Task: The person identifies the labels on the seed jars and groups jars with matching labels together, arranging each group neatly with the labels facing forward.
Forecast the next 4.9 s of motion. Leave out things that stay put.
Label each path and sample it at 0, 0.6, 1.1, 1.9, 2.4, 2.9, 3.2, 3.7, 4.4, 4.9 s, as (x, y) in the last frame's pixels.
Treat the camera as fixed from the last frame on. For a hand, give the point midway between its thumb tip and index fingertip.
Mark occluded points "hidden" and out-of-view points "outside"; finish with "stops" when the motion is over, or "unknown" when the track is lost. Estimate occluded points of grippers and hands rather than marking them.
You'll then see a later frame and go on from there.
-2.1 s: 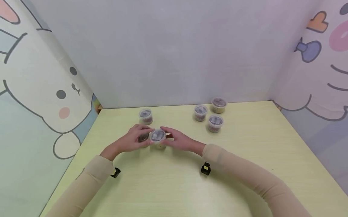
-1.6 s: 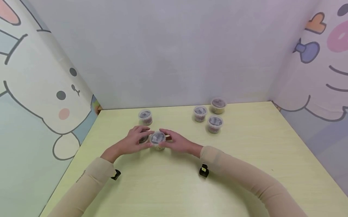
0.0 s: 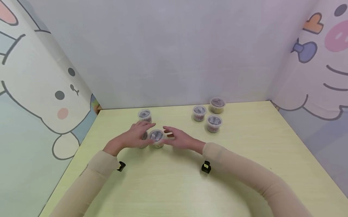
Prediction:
clear seed jar with purple label: (214, 124) (214, 124) (214, 124) (214, 123) (213, 124) (213, 124) (213, 123) (212, 125) (198, 121) (193, 122)
left hand: (154, 133) (190, 128) (208, 122) (212, 120) (212, 120) (212, 120) (212, 120) (210, 118) (194, 110) (188, 112)
right hand: (162, 135) (200, 122) (219, 116) (217, 117) (216, 117) (216, 117) (216, 117) (216, 118) (204, 116) (198, 116)

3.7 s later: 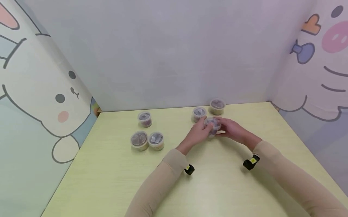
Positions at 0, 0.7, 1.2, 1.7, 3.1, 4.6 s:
clear seed jar with purple label: (213, 126) (198, 122) (193, 123) (192, 125) (191, 123) (189, 123)
left hand: (210, 119) (194, 112) (188, 113) (188, 115) (187, 114) (185, 116)
right hand: (216, 119) (204, 117) (198, 118) (197, 119) (195, 118) (193, 116)

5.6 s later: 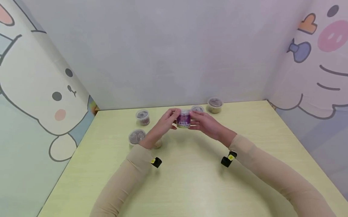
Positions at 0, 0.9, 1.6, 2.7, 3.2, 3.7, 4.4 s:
clear seed jar with purple label: (184, 119) (162, 108) (158, 112) (157, 116) stops
left hand: (180, 111) (160, 103) (153, 110) (154, 112) (153, 113) (162, 110) (189, 106)
right hand: (188, 113) (165, 103) (161, 110) (160, 111) (161, 111) (172, 103) (201, 100)

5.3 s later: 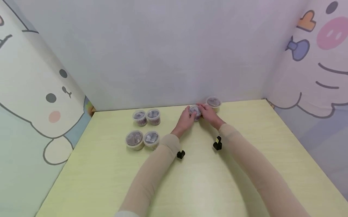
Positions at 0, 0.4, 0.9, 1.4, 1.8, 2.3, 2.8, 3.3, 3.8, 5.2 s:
clear seed jar with purple label: (195, 112) (194, 112) (195, 112) (195, 112) (195, 113) (194, 114) (189, 113) (184, 118) (185, 124) (183, 125)
left hand: (192, 109) (192, 109) (193, 109) (193, 109) (193, 110) (192, 110) (186, 106) (180, 111) (181, 118) (181, 119)
right hand: (199, 105) (198, 105) (198, 106) (198, 105) (199, 107) (199, 108) (195, 107) (191, 112) (192, 117) (188, 117)

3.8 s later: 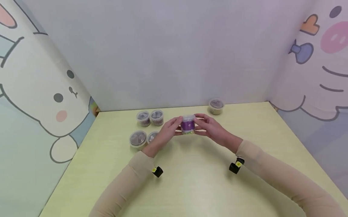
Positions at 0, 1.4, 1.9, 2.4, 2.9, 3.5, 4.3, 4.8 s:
clear seed jar with purple label: (188, 124) (186, 125) (187, 124) (186, 123) (188, 124) (187, 123) (179, 113) (171, 111)
left hand: (184, 119) (185, 120) (183, 118) (183, 117) (183, 119) (180, 117) (173, 107) (166, 109)
right hand: (195, 118) (192, 118) (192, 117) (191, 118) (190, 118) (191, 117) (182, 107) (172, 107)

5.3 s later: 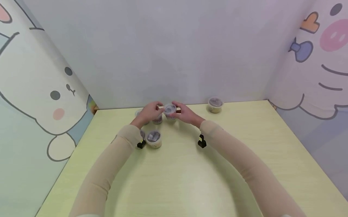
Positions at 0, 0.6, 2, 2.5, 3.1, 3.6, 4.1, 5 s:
left hand: (163, 107) (163, 113) (163, 113) (179, 110) (209, 99) (211, 98) (214, 100) (214, 100)
right hand: (171, 108) (171, 111) (173, 110) (194, 100) (222, 93) (224, 97) (224, 99) (224, 100)

